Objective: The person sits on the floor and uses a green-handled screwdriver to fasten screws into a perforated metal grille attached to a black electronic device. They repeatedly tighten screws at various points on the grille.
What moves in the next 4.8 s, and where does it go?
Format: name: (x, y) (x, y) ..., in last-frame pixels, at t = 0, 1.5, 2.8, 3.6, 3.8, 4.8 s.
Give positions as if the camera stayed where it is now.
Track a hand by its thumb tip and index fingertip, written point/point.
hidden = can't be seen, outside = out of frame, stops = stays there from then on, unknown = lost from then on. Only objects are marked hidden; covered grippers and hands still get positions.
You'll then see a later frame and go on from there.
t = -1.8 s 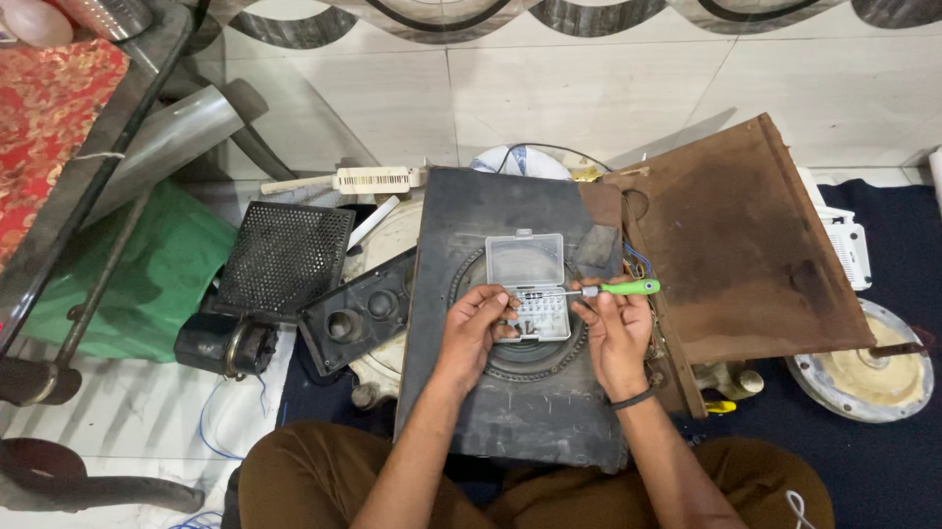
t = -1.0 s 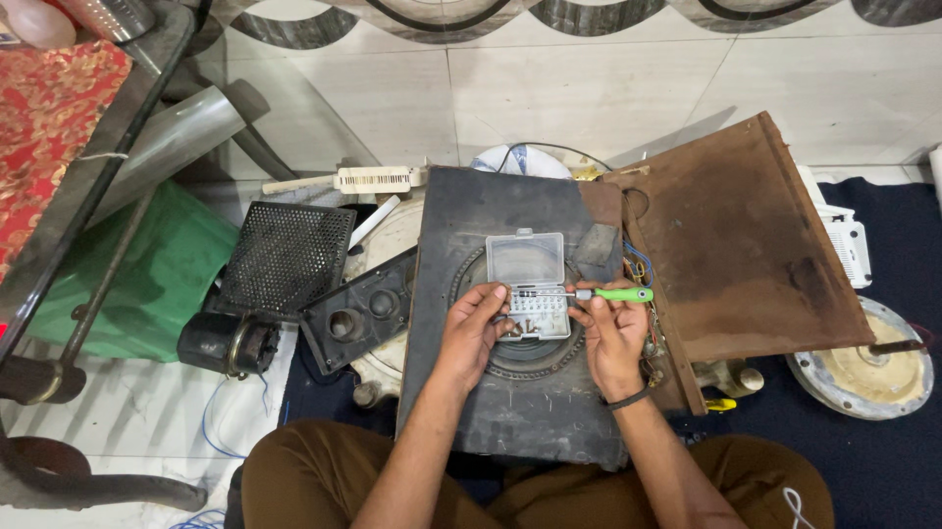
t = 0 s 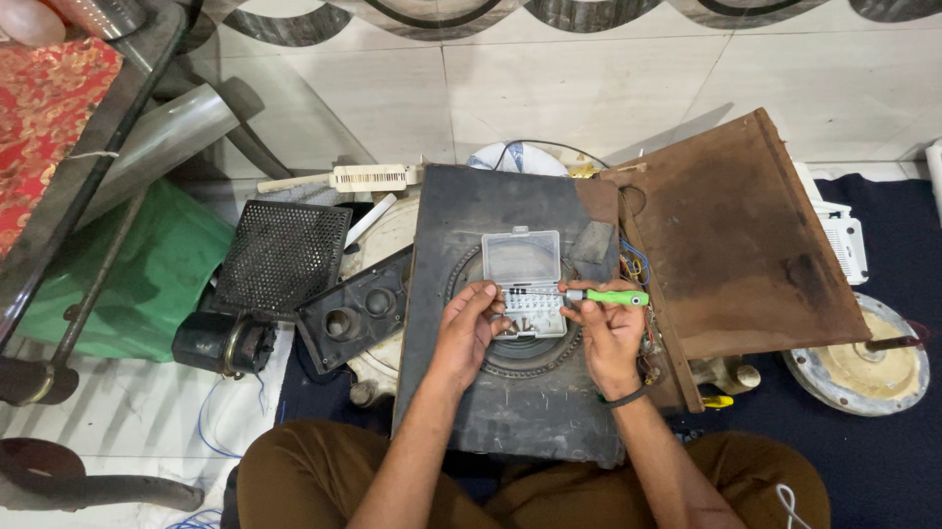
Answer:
green-handled screwdriver: (592, 295) (598, 299) (606, 294) (562, 312) (543, 314) (501, 317)
left hand: (487, 290)/(496, 292) (498, 293)/(501, 294) (425, 281)/(435, 280) (428, 286)/(440, 279) (429, 286)/(439, 278) (439, 288)/(449, 280)
right hand: (587, 302)/(601, 288) (591, 299)/(598, 292) (605, 294)/(608, 289) (559, 316)/(563, 304) (538, 325)/(543, 308) (491, 329)/(500, 312)

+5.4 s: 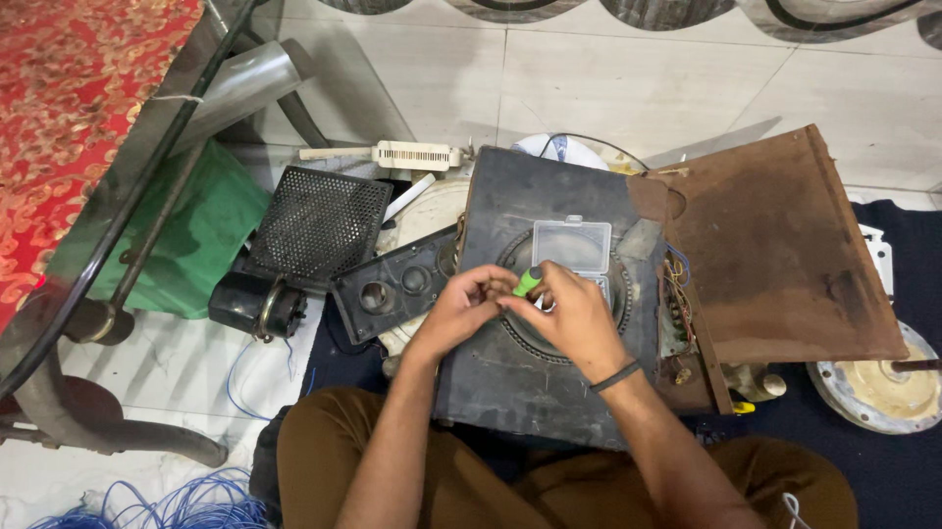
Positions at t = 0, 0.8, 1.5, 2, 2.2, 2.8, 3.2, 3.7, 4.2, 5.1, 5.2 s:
green-handled screwdriver: (523, 287) (526, 293) (511, 297) (512, 296) (512, 296) (515, 302) (507, 299) (514, 306) (519, 298) (668, 264) (671, 268)
left hand: (503, 307)/(518, 285) (513, 313)/(505, 307) (503, 310)/(505, 297) (501, 314)/(505, 295) (504, 321)/(504, 301) (508, 320)/(512, 302) (501, 317)/(501, 303) (509, 323)/(507, 309) (498, 311)/(511, 291) (493, 307)/(528, 285) (496, 303)/(526, 282)
right hand: (506, 304)/(539, 291) (509, 310)/(500, 294) (501, 326)/(499, 290) (503, 316)/(528, 302) (499, 312)/(530, 299) (504, 320)/(504, 305) (492, 318)/(520, 306) (510, 323)/(509, 301) (506, 311)/(530, 293) (665, 263)/(665, 256) (672, 266)/(671, 263)

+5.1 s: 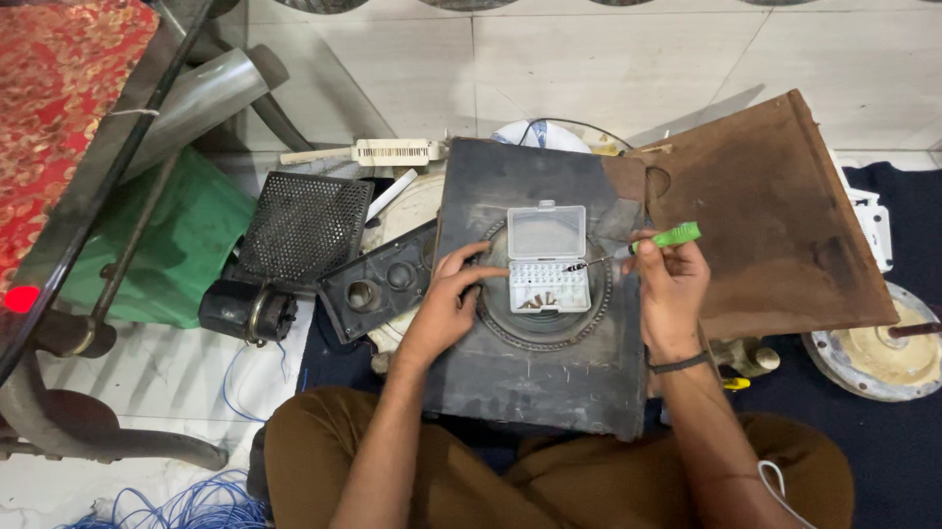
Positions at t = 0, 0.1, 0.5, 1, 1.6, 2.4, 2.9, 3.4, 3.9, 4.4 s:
green-handled screwdriver: (648, 244) (651, 248) (667, 258) (631, 274) (631, 276) (664, 269) (605, 318) (563, 328) (572, 320) (564, 339)
clear plastic screwdriver bit case: (548, 260) (548, 260) (548, 260) (548, 260) (548, 260) (548, 260) (548, 260) (548, 260) (545, 259) (535, 278)
left hand: (473, 297)/(506, 273) (476, 294)/(504, 271) (495, 291)/(505, 270) (523, 320)/(528, 300) (523, 316)/(528, 303) (484, 276)/(486, 246) (471, 273)/(472, 252) (474, 279)/(472, 240) (473, 278)/(473, 243) (484, 280)/(479, 240)
right hand: (643, 243)/(645, 236) (652, 246)/(651, 242) (673, 252)/(668, 251) (620, 282)/(614, 269) (622, 280)/(621, 267) (673, 264)/(662, 260) (582, 312)/(585, 304) (560, 333)/(552, 313) (578, 320)/(563, 302) (564, 339)/(552, 322)

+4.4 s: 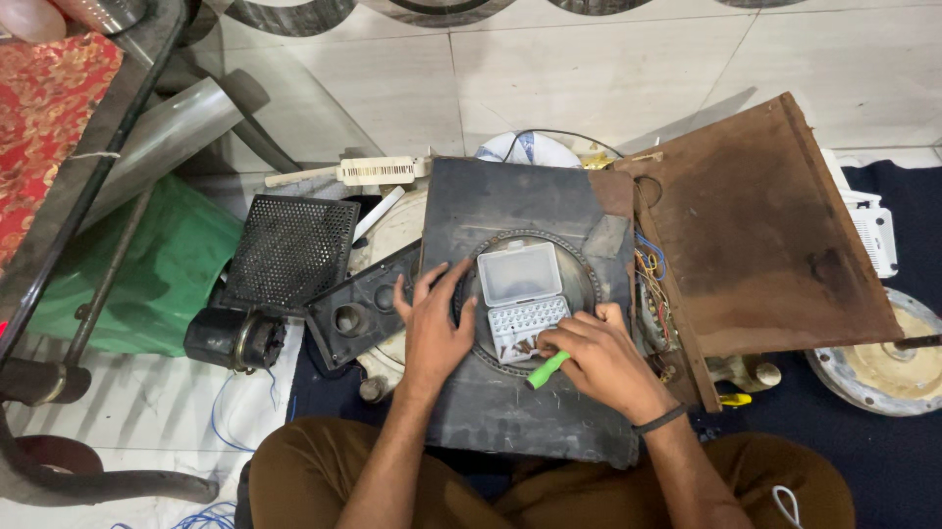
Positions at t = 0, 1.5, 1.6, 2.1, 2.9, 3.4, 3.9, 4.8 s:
green-handled screwdriver: (556, 361) (556, 353) (557, 352) (559, 362) (583, 320) (593, 268) (548, 215) (530, 215)
clear plastic screwdriver bit case: (524, 301) (520, 293) (522, 291) (522, 291) (562, 250) (573, 205) (534, 157) (524, 165)
left hand: (473, 302)/(466, 263) (473, 301)/(464, 266) (477, 302)/(467, 265) (483, 304)/(471, 264) (486, 298)/(477, 266) (520, 262)/(515, 226) (497, 204)/(494, 172) (488, 203)/(491, 173)
right hand: (557, 362)/(543, 345) (555, 352)/(541, 337) (552, 351)/(542, 337) (559, 351)/(542, 336) (586, 313)/(571, 298) (592, 263)/(581, 246) (551, 213)/(541, 199) (527, 225)/(519, 199)

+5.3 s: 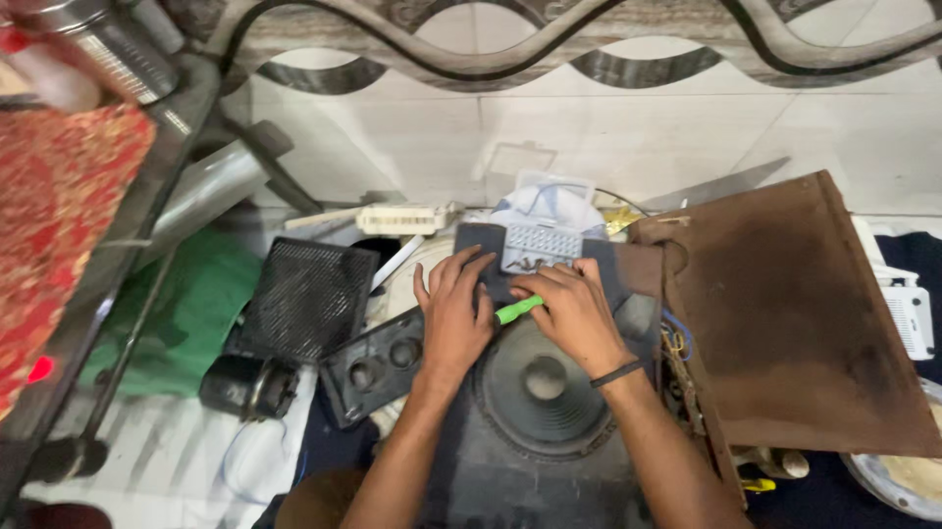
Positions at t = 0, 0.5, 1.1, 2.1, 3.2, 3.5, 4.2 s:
green-handled screwdriver: (530, 304) (409, 317) (344, 301) (387, 258) (434, 216) (513, 272) (677, 454)
black perforated metal grille: (309, 300) (309, 300) (289, 312) (305, 296) (325, 262) (368, 273) (542, 386)
left hand: (483, 291)/(490, 257) (387, 331)/(381, 299) (341, 329)/(310, 334) (314, 339)/(294, 352) (314, 312)/(302, 304) (335, 334)/(330, 314) (478, 406)/(436, 366)
right hand: (531, 306)/(518, 287) (414, 321)/(403, 309) (354, 305)/(348, 282) (379, 269)/(382, 252) (408, 218)/(406, 225) (482, 271)/(477, 265) (648, 444)/(652, 421)

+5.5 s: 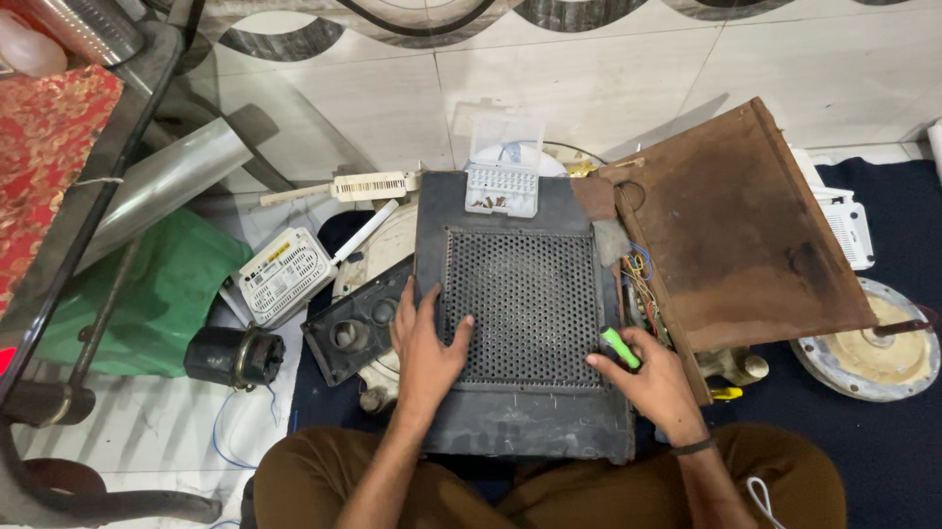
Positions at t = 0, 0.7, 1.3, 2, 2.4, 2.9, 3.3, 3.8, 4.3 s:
green-handled screwdriver: (627, 356) (627, 306) (631, 269) (622, 273) (631, 249) (638, 223) (717, 206) (648, 242) (631, 261)
small gray scrap piece: (611, 241) (611, 241) (617, 228) (595, 237) (599, 226) (612, 213) (699, 189) (627, 220) (640, 224)
left hand: (468, 322)/(434, 287) (466, 315)/(446, 276) (541, 424)/(537, 331) (552, 400)/(538, 318) (553, 403)/(540, 318) (555, 404)/(540, 320) (553, 404)/(540, 319) (558, 403)/(544, 316) (518, 324)/(460, 264)
right hand: (593, 361)/(619, 340) (625, 306)/(619, 283) (625, 269)/(632, 238) (611, 268)/(614, 254) (610, 249)/(628, 203) (616, 221)/(623, 222) (684, 199)/(689, 217) (624, 247)/(633, 231) (606, 268)/(625, 241)

